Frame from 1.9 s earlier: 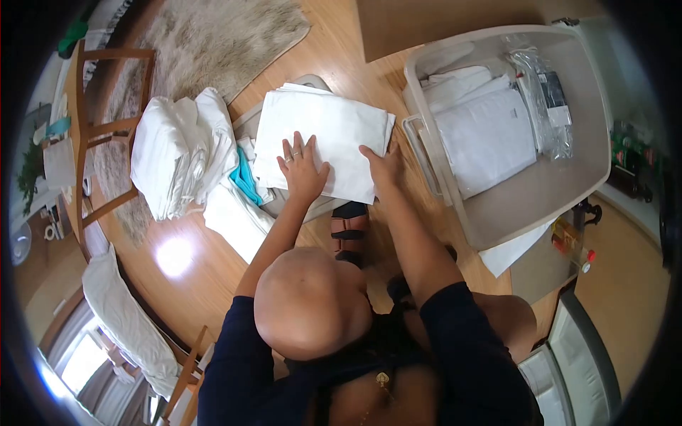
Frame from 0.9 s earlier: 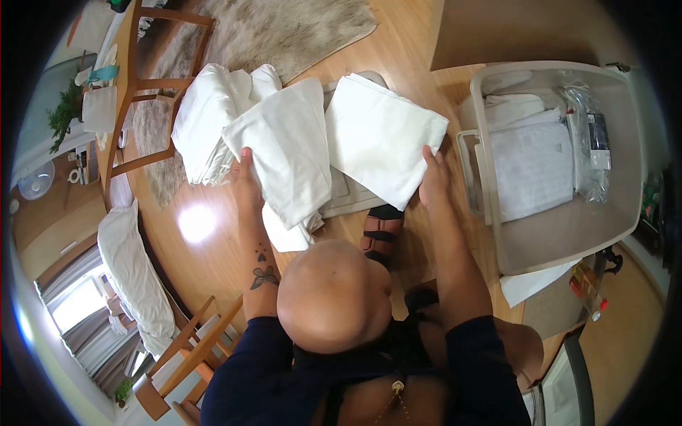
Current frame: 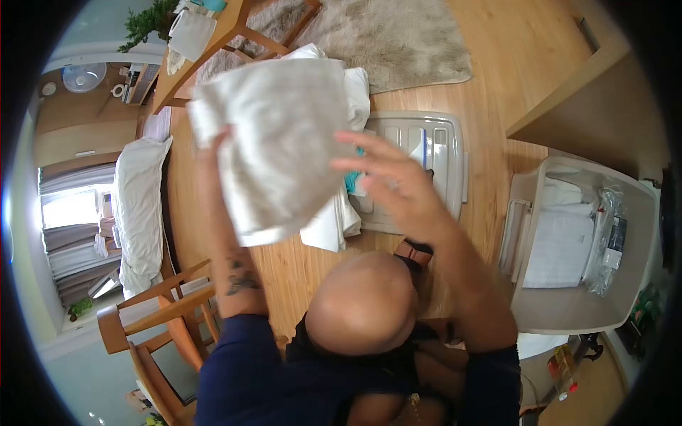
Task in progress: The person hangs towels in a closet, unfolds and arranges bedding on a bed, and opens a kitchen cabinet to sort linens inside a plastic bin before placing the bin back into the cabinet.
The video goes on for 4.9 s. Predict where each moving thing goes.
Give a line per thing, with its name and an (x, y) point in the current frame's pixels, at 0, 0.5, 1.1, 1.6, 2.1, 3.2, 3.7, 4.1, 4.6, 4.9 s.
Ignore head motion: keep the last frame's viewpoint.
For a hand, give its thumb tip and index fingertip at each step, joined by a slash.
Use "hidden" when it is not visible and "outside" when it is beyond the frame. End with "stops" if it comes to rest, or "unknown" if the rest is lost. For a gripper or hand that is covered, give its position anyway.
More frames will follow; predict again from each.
folded white cloth: (275, 144) (279, 103) stops
bunch of folded white linens: (328, 224) (328, 224) (295, 216) (363, 202) (518, 204) (625, 277) (612, 264) (617, 268) (591, 233) (591, 246)
left hand: (227, 124)/(228, 125) (305, 130)/(293, 133) (278, 215)/(278, 205) (309, 206)/(311, 174) (377, 157)/(376, 134) (609, 308)/(636, 272) (642, 239)/(628, 230) (645, 271)/(638, 261) (615, 250)/(615, 232) (621, 189)/(619, 165)
right hand: (368, 182)/(343, 163) (473, 185)/(459, 171) (414, 210)/(404, 205) (382, 192)/(378, 187) (417, 219)/(449, 159) (614, 299)/(617, 274) (616, 299)/(615, 274) (613, 298)/(616, 275) (595, 282)/(601, 264) (604, 293)/(612, 280)

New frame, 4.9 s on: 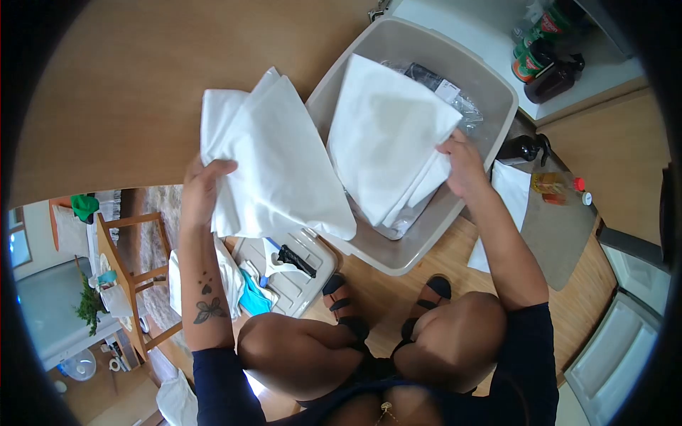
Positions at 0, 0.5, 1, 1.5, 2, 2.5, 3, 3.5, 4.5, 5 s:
bunch of folded white linens: (389, 136) (376, 159) stops
folded white pillowcase: (272, 165) (338, 174) (226, 217) (236, 252) (171, 320) (185, 297) (189, 293) stops
folded white pillowcase: (277, 160) (347, 162) (428, 112) (218, 253) (165, 329) hidden hidden hidden hidden hidden
long folded white cloth: (508, 200) (508, 200) (508, 200) (508, 200) (508, 200) (508, 200) (508, 200) (500, 221) (365, 155) (365, 155)
left hand: (229, 162)/(236, 138) (346, 183)/(349, 152) (168, 231)/(179, 222) (190, 261)/(207, 242) (137, 351)/(142, 345) (195, 283)/(177, 281) (285, 245)/(282, 240) (300, 259)/(277, 253) (291, 261)/(287, 261) (294, 259)/(290, 257)
right hand: (435, 138)/(432, 117) (341, 137)/(333, 133) (472, 116)/(444, 90) (234, 265)/(222, 240) (222, 225)/(224, 210) (362, 169)/(362, 158) (511, 229)/(521, 225) (497, 229)/(505, 226) (393, 208)/(398, 184) (437, 195)/(422, 191)

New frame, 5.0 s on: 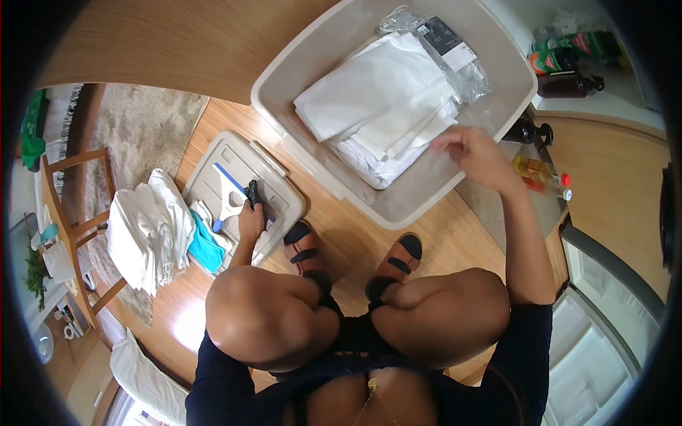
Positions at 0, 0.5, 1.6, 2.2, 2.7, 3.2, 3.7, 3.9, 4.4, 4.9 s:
roll of black bags: (256, 200) (256, 200) (204, 275) (210, 283) (217, 262) (290, 190) (265, 175) (266, 170) stops
beige plastic bin lid: (240, 200) (240, 200) (246, 211) (264, 228) (332, 135) (393, 84) (398, 87) (391, 89) (383, 95) (404, 64)
beige plastic storage bin: (394, 104) (394, 104) (394, 104) (394, 104) (394, 104) hidden hidden hidden (389, 103) (435, 62)
left hand: (257, 200)/(250, 199) (258, 200)/(253, 200) (198, 270)/(198, 269) (201, 275)/(215, 275) (216, 251)/(222, 242) (307, 166)/(309, 180) (285, 166)/(290, 176) (283, 149)/(287, 158) (282, 159)/(282, 171) (294, 143)/(297, 148)
right hand: (455, 150)/(438, 142) (411, 146)/(406, 124) (258, 176)/(272, 157) (265, 220)/(281, 201) (464, 58)/(467, 51) (496, 19)/(493, 8) (505, 31)/(491, 29) (501, 17)/(488, 32) (493, 17)/(499, 8) outside

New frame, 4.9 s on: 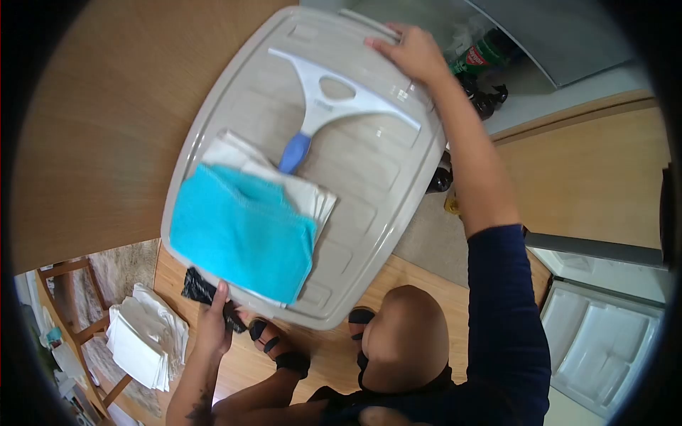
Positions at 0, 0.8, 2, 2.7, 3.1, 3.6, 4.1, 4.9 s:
roll of black bags: (211, 297) (277, 128) (290, 89) (361, 9) (451, 29) hidden hidden (450, 35)
beige plastic bin lid: (304, 170) (380, 60) (388, 47) (405, 14) stops
beige plastic storage bin: (309, 181) (372, 106) (367, 99) (385, 52) (384, 45) stops
dark spray bottle: (440, 177) (440, 177) (440, 177) (440, 177) (440, 177) (440, 177) (443, 161) (461, 83)
oil bottle with red cap: (452, 203) (452, 203) (452, 203) (452, 203) (452, 203) (452, 203) (485, 198) (480, 182)
left hand: (222, 280)/(230, 277) (310, 109)/(306, 101) (329, 67)/(317, 95) (399, 8)/(389, 13) (462, 35)/(454, 26) (471, 108)/(479, 91) (450, 173)/(440, 152) (459, 94)/(453, 66)
right hand: (368, 40)/(389, 23) (450, 94)/(456, 89) (448, 90)/(460, 90) (479, 54)/(467, 51) (465, 166)/(475, 152) (500, 223)/(509, 208) (488, 208)/(500, 197) (484, 191)/(491, 182)

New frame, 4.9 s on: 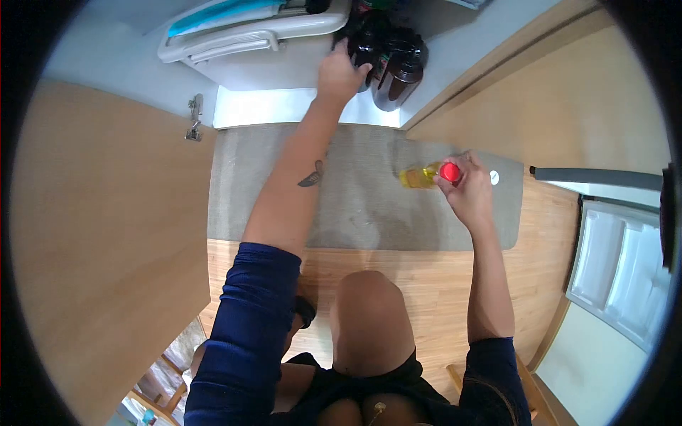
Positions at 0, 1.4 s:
dark spray bottle: (365, 51) (337, 62)
oil bottle with red cap: (428, 176) (210, 219)
left hand: (369, 65)/(345, 37) (218, 217)/(200, 216)
right hand: (442, 178)/(448, 163) (232, 169)/(221, 150)

